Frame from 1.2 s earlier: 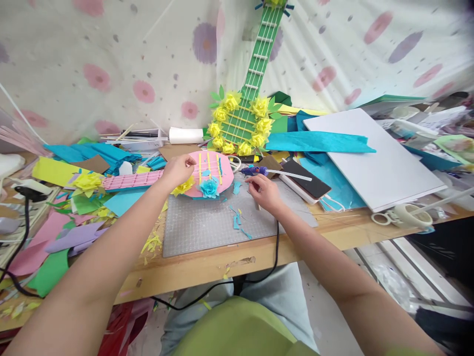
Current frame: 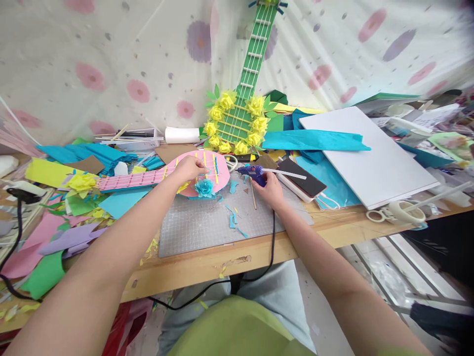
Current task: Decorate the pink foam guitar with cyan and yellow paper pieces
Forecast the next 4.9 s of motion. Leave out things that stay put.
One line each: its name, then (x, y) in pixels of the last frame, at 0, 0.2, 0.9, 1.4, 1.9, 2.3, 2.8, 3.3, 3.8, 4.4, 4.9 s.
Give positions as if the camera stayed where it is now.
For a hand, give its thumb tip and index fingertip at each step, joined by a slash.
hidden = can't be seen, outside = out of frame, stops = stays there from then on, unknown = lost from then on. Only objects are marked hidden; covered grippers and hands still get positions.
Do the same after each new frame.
dark blue hot glue gun: (256, 173) (255, 173) (254, 171) (243, 166) (235, 169) (235, 165) (258, 165) (257, 171) stops
small cyan paper petal: hidden hidden hidden (208, 175) (208, 175) (209, 175) (209, 175) (209, 175) (221, 174) (222, 175) (214, 177)
right hand: (253, 180)/(259, 176) (250, 179)/(257, 175) (249, 177)/(254, 178) (233, 172)/(236, 176) (227, 175)/(231, 179) (227, 173)/(232, 177) (249, 169)/(253, 174) (255, 176)/(266, 177) (222, 176)/(222, 164) (223, 176)/(224, 172) (230, 174)/(230, 174)

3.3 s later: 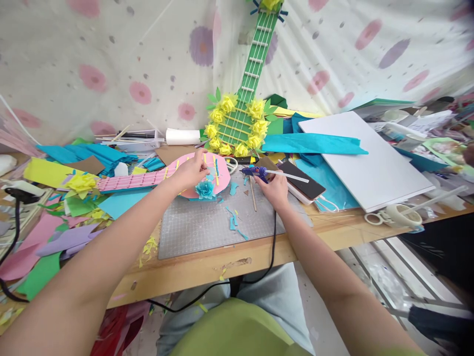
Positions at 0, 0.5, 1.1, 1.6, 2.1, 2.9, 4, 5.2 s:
small cyan paper petal: (210, 177) (222, 176) (222, 177) (215, 179) (214, 180) (212, 181) (210, 185) (208, 184)
left hand: (208, 172)/(209, 153) (217, 177)/(226, 153) (219, 179)/(226, 155) (217, 169)/(215, 178) (223, 177)/(218, 187) (210, 192)/(211, 192) (205, 195)/(209, 194) (203, 192)/(208, 194)
right hand: (255, 178)/(266, 179) (223, 178)/(223, 166) (224, 178)/(225, 174) (231, 177)/(230, 176) (233, 173)/(233, 173) (221, 182)/(219, 181) (214, 188)/(212, 187) (215, 184)/(213, 182)

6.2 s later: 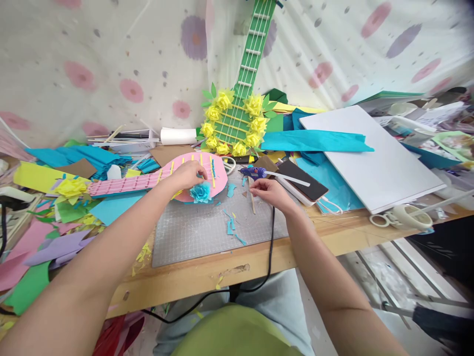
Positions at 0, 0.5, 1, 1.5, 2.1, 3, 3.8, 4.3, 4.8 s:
dark blue hot glue gun: (256, 173) (256, 174) (256, 174) (256, 174) (256, 175) (241, 168) (231, 169) (232, 166) (258, 173)
left hand: (202, 180)/(206, 182) (202, 183)/(203, 184) (201, 174)/(199, 168) (204, 179)/(198, 168) (204, 175)/(196, 169) (204, 172)/(200, 165) (207, 172)/(199, 164) (206, 174)/(201, 166) (204, 173)/(200, 162)
right hand: (250, 189)/(251, 191) (257, 182)/(268, 189) (253, 183)/(261, 179) (253, 185)/(259, 181) (252, 185)/(258, 182) (236, 176)/(239, 179) (225, 176)/(230, 178) (225, 174)/(230, 175) (251, 177)/(257, 179)

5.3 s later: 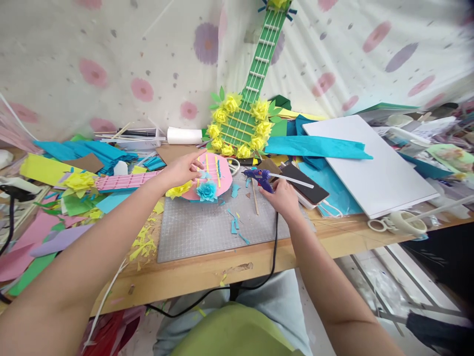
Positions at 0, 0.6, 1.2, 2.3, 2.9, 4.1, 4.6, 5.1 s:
small cyan paper petal: (204, 176) (208, 177) (216, 179) (222, 182) hidden (213, 190) stops
left hand: (202, 176)/(207, 150) (211, 182)/(219, 148) (216, 181)/(214, 151) (219, 185)/(221, 170) (216, 190)/(219, 189) (208, 187)/(210, 188) stops
right hand: (259, 189)/(269, 187) (212, 181)/(211, 165) (219, 181)/(222, 172) (226, 183)/(226, 184) (232, 186)/(234, 185) (214, 192)/(217, 192) (220, 196)/(219, 191) (215, 194)/(216, 190)

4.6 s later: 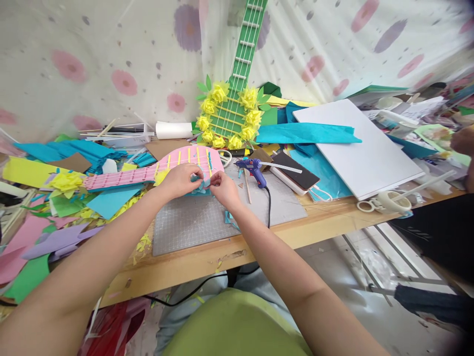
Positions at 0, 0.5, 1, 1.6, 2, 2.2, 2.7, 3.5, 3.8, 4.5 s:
dark blue hot glue gun: (253, 167) (253, 167) (253, 167) (253, 167) (252, 167) (252, 166) (251, 157) (228, 163) stops
left hand: (199, 180)/(202, 181) (198, 181)/(201, 181) (194, 172)/(198, 169) (193, 166)/(193, 165) (196, 171)/(199, 168) (198, 170)/(198, 169) (198, 166)/(197, 159) (198, 167)/(193, 155) stops
right hand: (212, 189)/(211, 183) (207, 186)/(207, 183) (213, 186)/(213, 181) (251, 180)/(251, 184) (250, 174)/(259, 173) (248, 173)/(254, 175) (243, 164)/(245, 168) (223, 171)/(226, 172) stops

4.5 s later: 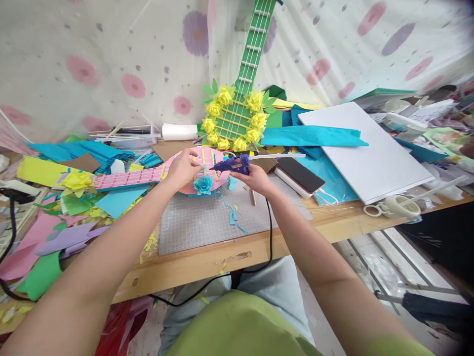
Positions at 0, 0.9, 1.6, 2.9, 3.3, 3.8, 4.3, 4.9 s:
dark blue hot glue gun: (235, 165) (253, 168) stops
small cyan paper petal: (204, 171) (186, 179) (186, 188) (196, 186) (196, 187) (196, 187) (196, 186) hidden
left hand: (203, 167)/(197, 157) (186, 177)/(178, 163) (184, 189)/(177, 176) (197, 193)/(188, 179) (198, 195)/(187, 180) (199, 195)/(190, 178) (201, 194)/(191, 179) (183, 166)/(183, 156)
right hand: (231, 173)/(234, 173) (253, 175)/(263, 174) (198, 191)/(195, 174) (203, 185)/(201, 170) (203, 185)/(202, 170) (203, 184)/(202, 170) (204, 184)/(203, 169) (241, 175)/(241, 179)

